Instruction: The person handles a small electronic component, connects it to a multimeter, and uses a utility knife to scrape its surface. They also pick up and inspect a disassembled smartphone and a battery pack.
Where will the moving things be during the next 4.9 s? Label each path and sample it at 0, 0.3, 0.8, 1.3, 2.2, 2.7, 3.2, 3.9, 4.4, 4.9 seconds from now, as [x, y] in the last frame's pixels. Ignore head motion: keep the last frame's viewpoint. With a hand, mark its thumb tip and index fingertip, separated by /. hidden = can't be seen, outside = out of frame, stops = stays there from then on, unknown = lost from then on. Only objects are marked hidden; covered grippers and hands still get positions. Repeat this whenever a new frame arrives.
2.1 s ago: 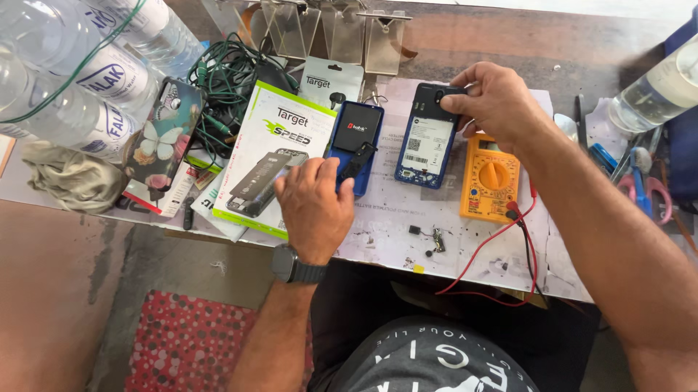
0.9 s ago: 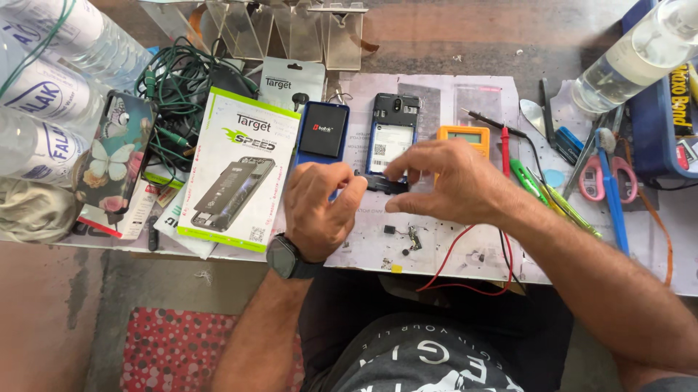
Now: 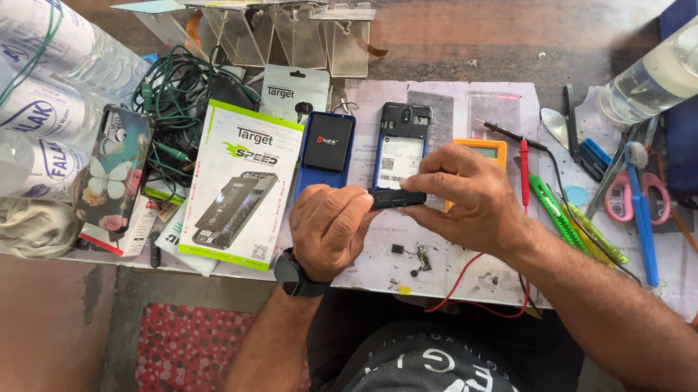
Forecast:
black plastic phone cover strip: [397, 198] [396, 200] [403, 189] [394, 198] [386, 233] [373, 226] [320, 191] [318, 184] stops
left hand: [380, 205]/[368, 195] [381, 206]/[367, 194] [348, 191]/[352, 169] [295, 193]/[289, 177] [372, 252]/[355, 228] [350, 242]/[338, 214] [310, 168]/[315, 160] [391, 254]/[393, 238] [385, 262]/[390, 240] [387, 253]/[388, 251]
right hand: [404, 212]/[406, 184] [404, 212]/[404, 185] [410, 209]/[415, 186] [406, 208]/[403, 184] [398, 236]/[399, 204] [402, 235]/[405, 190] [435, 168]/[457, 137] [418, 163]/[428, 160] [422, 167]/[432, 166] [416, 166]/[429, 167]

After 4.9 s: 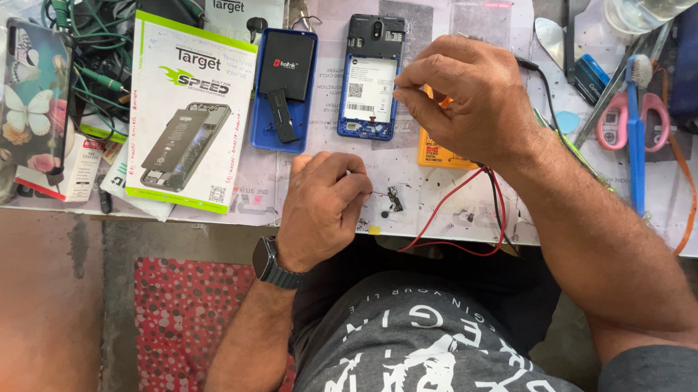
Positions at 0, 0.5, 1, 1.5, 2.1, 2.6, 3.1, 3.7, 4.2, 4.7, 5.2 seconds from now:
small circuit board with wired speaker: [392, 198] [376, 192] [367, 191] [358, 182] [358, 183] [356, 166] [355, 165] [353, 166] [351, 169] [347, 179] [346, 177]
left hand: [365, 192]/[365, 190] [360, 192]/[362, 182] [357, 190]/[347, 188] [342, 191]/[337, 200] [348, 190]/[333, 191] [342, 186]/[331, 179] [339, 186]/[331, 179] [338, 184]/[328, 175] [346, 189]/[337, 168] [352, 188]/[347, 178] [345, 189]/[343, 185]
right hand: [395, 89]/[409, 89] [397, 161]/[389, 133] [378, 210]/[372, 189] [379, 184]/[381, 174] [380, 188]/[372, 173] [377, 179]/[370, 152] [378, 179]/[374, 154] [381, 161]/[374, 150] [377, 165]/[372, 148] [371, 178]/[368, 161] [371, 177]/[368, 159]

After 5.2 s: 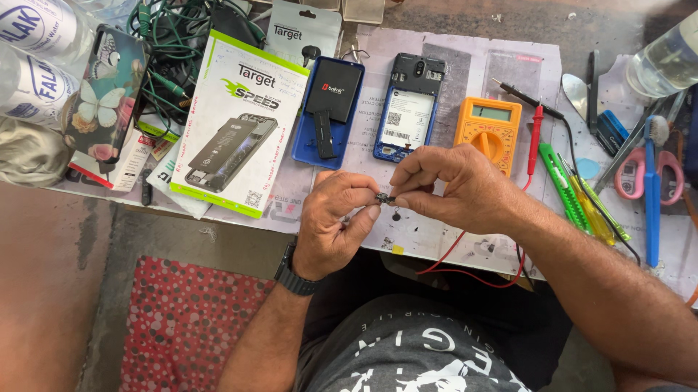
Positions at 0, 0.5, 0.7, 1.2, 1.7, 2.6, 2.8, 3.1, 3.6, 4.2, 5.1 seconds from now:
small circuit board with wired speaker: [385, 198] [385, 199] [385, 200] [386, 200] [387, 199] [388, 199] [387, 197] [388, 193] [390, 186] stops
left hand: [376, 209]/[375, 205] [375, 209]/[374, 205] [375, 209]/[375, 205] [375, 209]/[375, 205] [376, 209]/[377, 203] [375, 211]/[374, 197] [379, 213]/[378, 195] [374, 210]/[375, 187] [369, 213]/[371, 196] [369, 212]/[371, 190] [362, 211]/[370, 191]
right hand: [401, 201]/[401, 185] [401, 199]/[400, 185] [402, 201]/[399, 185] [401, 205]/[396, 183] [402, 203]/[397, 183] [403, 201]/[398, 181] [403, 201]/[398, 181] [403, 195]/[401, 176] [405, 187]/[406, 168] stops

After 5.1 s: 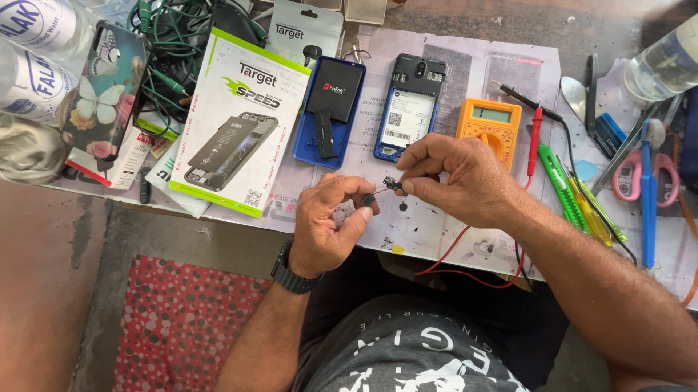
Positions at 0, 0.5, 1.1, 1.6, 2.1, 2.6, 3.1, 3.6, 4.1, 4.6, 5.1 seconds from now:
small circuit board with wired speaker: [392, 185] [391, 185] [391, 187] [392, 187] [391, 190] [389, 189] [384, 194] [387, 206] [389, 202] [387, 208] [382, 198]
left hand: [363, 211]/[371, 190] [361, 208]/[372, 189] [367, 205]/[377, 190] [362, 203]/[374, 188] [371, 200]/[381, 188] [374, 201]/[372, 194] [378, 203]/[374, 198] [377, 214]/[375, 215] [375, 214]/[377, 205] [368, 217]/[373, 212] [363, 213]/[362, 195]
right hand: [407, 187]/[407, 169] [407, 187]/[407, 169] [407, 188]/[405, 171] [409, 187]/[406, 171] [406, 196]/[399, 186] [403, 191]/[400, 173] [403, 198]/[399, 174] [402, 212]/[395, 186] [406, 204]/[398, 178] [401, 211]/[395, 187] [401, 201]/[396, 177]

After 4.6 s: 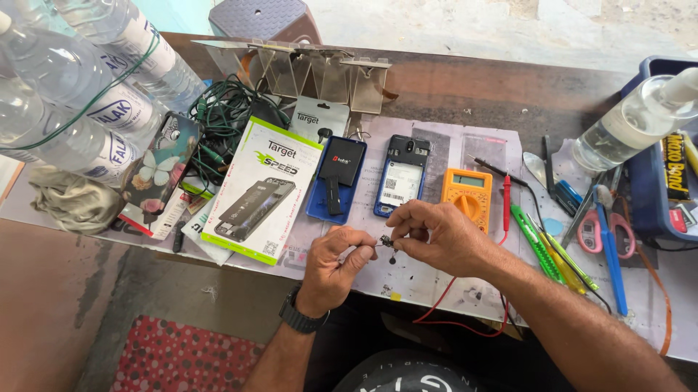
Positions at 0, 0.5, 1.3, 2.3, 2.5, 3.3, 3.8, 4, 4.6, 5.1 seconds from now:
left hand: [371, 248]/[375, 244] [366, 246]/[365, 229] [373, 246]/[363, 231] [373, 251]/[361, 236] stops

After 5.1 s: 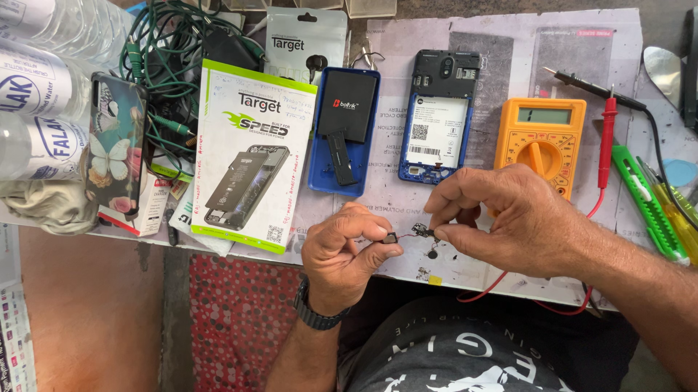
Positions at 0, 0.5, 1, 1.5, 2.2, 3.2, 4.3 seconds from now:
small circuit board with wired speaker: [420, 231] [409, 231] [432, 226] [434, 225] [437, 226] [430, 221] [471, 232]
red multimeter probe: [606, 140] [606, 140] [606, 140] [606, 140] [606, 140] [606, 140] outside
black multimeter probe: [582, 85] [582, 85] [582, 85] [582, 85] [582, 85] [582, 85] [659, 92]
left hand: [402, 251]/[382, 237] [411, 247]/[394, 233] [418, 245]/[406, 239] [417, 231]/[416, 223] [411, 228]/[416, 221] [416, 226]/[420, 216] [658, 92]/[665, 87]
right hand: [447, 237]/[434, 215] [435, 237]/[432, 220] [449, 202]/[447, 202] [450, 203]/[452, 207] [451, 200]/[451, 203] [491, 246]/[496, 256] outside

